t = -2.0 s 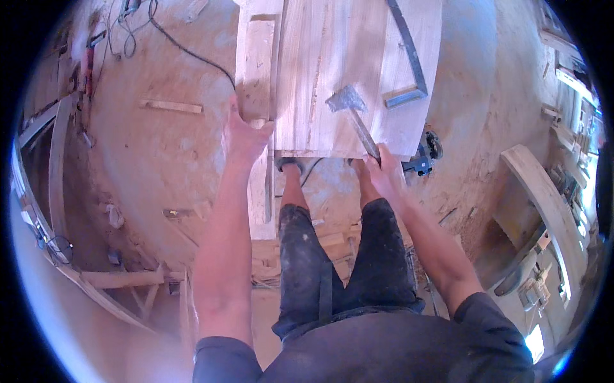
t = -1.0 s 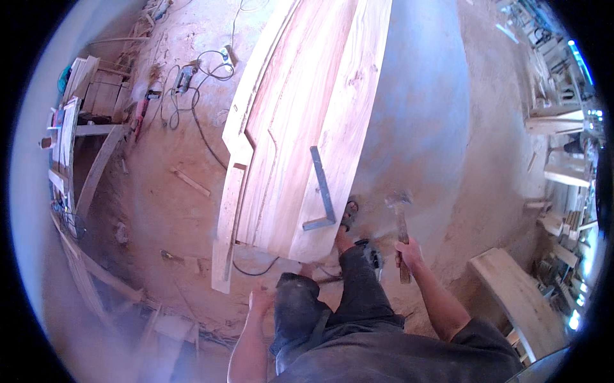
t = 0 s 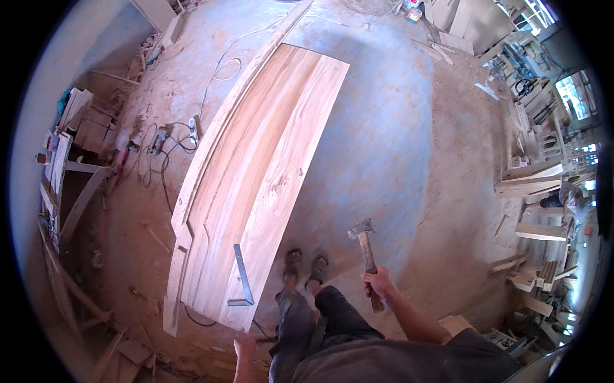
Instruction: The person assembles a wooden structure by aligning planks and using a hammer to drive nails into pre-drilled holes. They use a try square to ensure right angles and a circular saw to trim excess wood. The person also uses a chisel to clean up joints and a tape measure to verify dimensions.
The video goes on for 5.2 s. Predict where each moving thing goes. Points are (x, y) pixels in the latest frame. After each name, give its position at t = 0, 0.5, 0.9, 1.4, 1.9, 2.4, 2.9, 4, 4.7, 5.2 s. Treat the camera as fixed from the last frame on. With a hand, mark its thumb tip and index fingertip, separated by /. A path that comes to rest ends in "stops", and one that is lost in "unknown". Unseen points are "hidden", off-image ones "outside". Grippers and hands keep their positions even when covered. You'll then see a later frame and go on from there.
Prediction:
hatchet with wooden handle: (367, 254) (360, 180) (326, 107) (315, 103) (319, 98) stops
metal try square: (243, 278) (243, 278) (243, 278) (243, 278) (243, 278) (261, 284) (255, 250) (309, 60) stops
long curved wooden rail: (204, 153) (204, 153) (204, 153) (204, 153) (204, 153) (204, 153) (204, 153) (219, 153) stops
left hand: (253, 337)/(246, 332) (269, 258)/(259, 253) (246, 178)/(235, 175) (298, 167)/(286, 172) (275, 208)/(259, 220) (265, 282)/(271, 286) (270, 253)/(272, 253) (265, 81)/(249, 74) (271, 80)/(255, 72) (269, 80)/(255, 72)
right hand: (363, 276)/(366, 276) (367, 210)/(371, 210) (340, 136)/(344, 135) (340, 110)/(338, 108) (343, 96)/(334, 92) (305, 171)/(301, 170) (285, 165)/(279, 164) (333, 80)/(331, 82) stops

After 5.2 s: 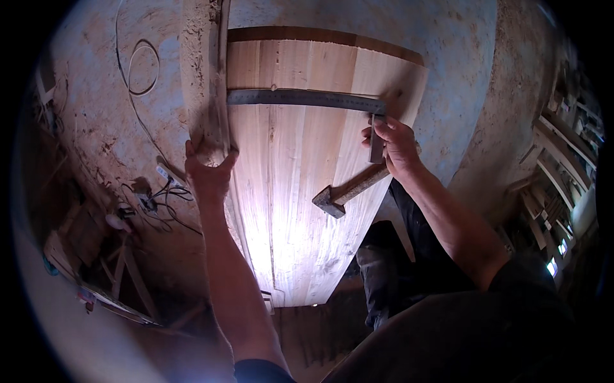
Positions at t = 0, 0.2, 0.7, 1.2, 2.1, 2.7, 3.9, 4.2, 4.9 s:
metal try square: (312, 99) (315, 99) (317, 98) (323, 77) (322, 82) (321, 81) stops
long curved wooden rail: (213, 182) (214, 180) (218, 183) (222, 181) (221, 173) (224, 173) (218, 177) (220, 179) (226, 182)
left hand: (233, 154)/(189, 141) (238, 154)/(192, 140) (239, 155)/(193, 140) (235, 146)/(191, 134) (230, 108)/(183, 104) (235, 107)/(191, 101) (234, 105)/(209, 94) (231, 106)/(206, 96) (228, 109)/(202, 99)
right hand: (376, 119)/(369, 121) (379, 121)/(373, 122) (384, 120)/(378, 123) (392, 108)/(387, 96) (396, 100)/(393, 93) (393, 103)/(394, 88) (387, 105)/(392, 93) stops

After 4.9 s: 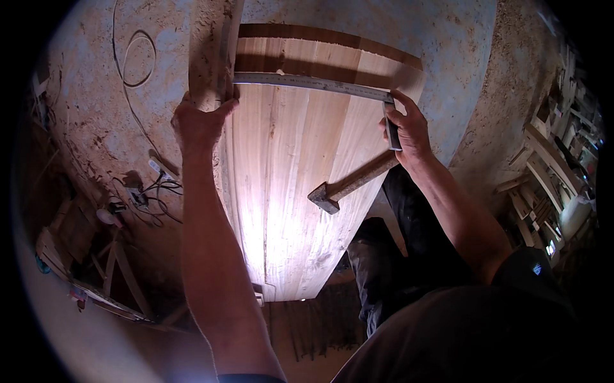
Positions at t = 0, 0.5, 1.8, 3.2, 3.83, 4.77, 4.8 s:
metal try square: (319, 84) (320, 83) (320, 81) (334, 161) (401, 164) (328, 76) (326, 74)
long curved wooden rail: (221, 177) (220, 176) (221, 180) (224, 209) stops
left hand: (227, 105)/(200, 94) (234, 102)/(202, 91) (234, 103)/(205, 94) (343, 160)/(355, 163) (419, 168)/(388, 159) (342, 74)/(333, 78) (338, 74)/(329, 78)
right hand: (387, 107)/(389, 94) (388, 106)/(390, 94) (389, 104)/(391, 91) (401, 204)/(398, 211) (383, 141)/(390, 140) (268, 58)/(271, 54) (257, 55)/(256, 50)

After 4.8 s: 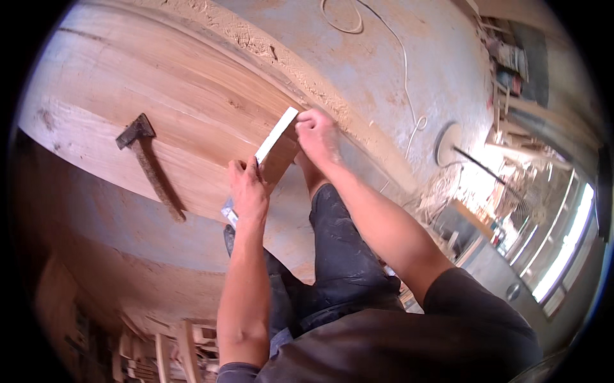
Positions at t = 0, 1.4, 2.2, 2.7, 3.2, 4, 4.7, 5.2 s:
hatchet with wooden handle: (148, 164) (148, 164) (148, 164) (148, 164) (148, 164) (153, 152) (282, 127) (270, 69)
metal try square: (260, 157) (243, 151) (195, 123) (194, 122) (175, 149) (95, 159) (110, 141) (110, 141)
long curved wooden rail: (182, 11) (243, 37) (223, 26) (224, 26) (178, 7) outside stops
left hand: (260, 167)/(255, 158) (246, 158)/(238, 148) (203, 127)/(198, 122) (202, 128)/(198, 119) (189, 152)/(180, 147) (108, 148)/(106, 152) (214, 37)/(225, 9) (222, 38)/(236, 9)
right hand: (299, 120)/(301, 119) (322, 97)/(318, 78) (324, 100)/(319, 70) (326, 99)/(319, 71) (327, 98)/(328, 72) (164, 172)/(175, 149) (273, 154)/(282, 159) (261, 102)/(274, 101)

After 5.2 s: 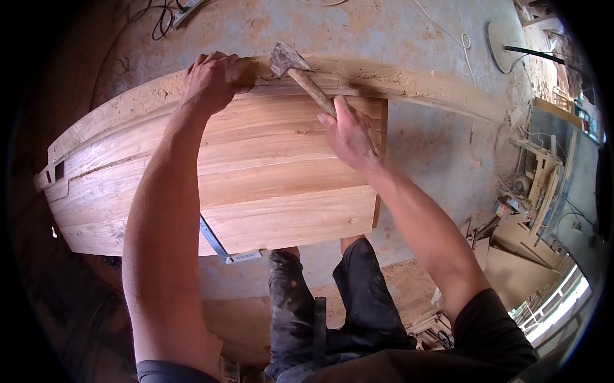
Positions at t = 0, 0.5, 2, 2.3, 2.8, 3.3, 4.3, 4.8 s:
hatchet with wooden handle: (309, 86) (297, 90) (386, 99) (378, 102) (291, 206) (295, 197) (194, 250) (106, 245)
metal try square: (209, 235) (209, 235) (209, 235) (209, 235) (196, 218) (207, 223) (173, 340) (91, 325)
long curved wooden rail: (153, 99) (157, 95) (150, 106) (137, 113) (74, 140) stops
left hand: (244, 85)/(233, 55) (245, 87)/(237, 55) (235, 92)/(227, 60) (227, 91)/(219, 62) (209, 207)/(185, 212) (218, 215)/(218, 210) (174, 323)/(171, 316) (89, 309)/(87, 303)
right hand: (323, 118)/(334, 109) (315, 126)/(327, 114) (382, 130)/(392, 132) (375, 132)/(384, 137) (307, 228)/(314, 222) (316, 221)/(317, 200) (220, 262)/(219, 253) (119, 251)/(121, 245)

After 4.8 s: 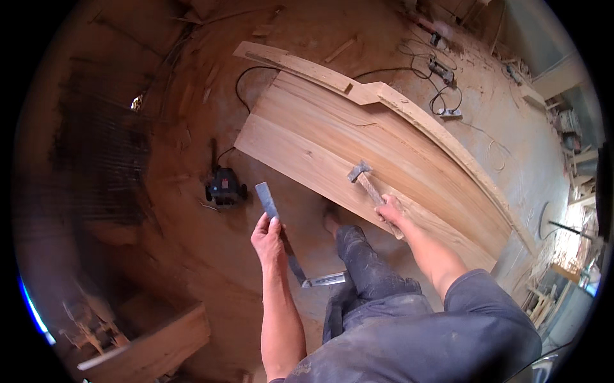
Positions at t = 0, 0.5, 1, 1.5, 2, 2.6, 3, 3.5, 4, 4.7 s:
hatchet with wooden handle: (372, 193) (360, 177) (361, 157) (360, 165) (347, 169) (282, 133) (269, 108) (278, 94) (282, 102) (345, 115)
metal try square: (284, 239) (290, 145) (304, 135) (299, 126) stops
long curved wooden rail: (427, 124) (427, 124) (427, 124) (423, 111) (409, 109) (317, 92) (358, 105) (375, 106) (378, 109) (405, 120)
left hand: (277, 218)/(275, 210) (293, 142)/(297, 140) (294, 131)/(295, 130) (268, 58)/(282, 41) (267, 55)/(280, 42) (324, 82)/(342, 77) (322, 82)/(339, 75) (320, 81)/(341, 72) (320, 82)/(336, 75) (319, 81)/(335, 74)
right hand: (378, 208)/(380, 206) (366, 193)/(372, 182) (303, 153)/(302, 153) (363, 172)/(376, 161) (343, 186)/(352, 182) (268, 137)/(273, 140) (253, 117)/(260, 119) (260, 103)/(267, 106) (263, 115)/(271, 119) (322, 119)/(322, 127)

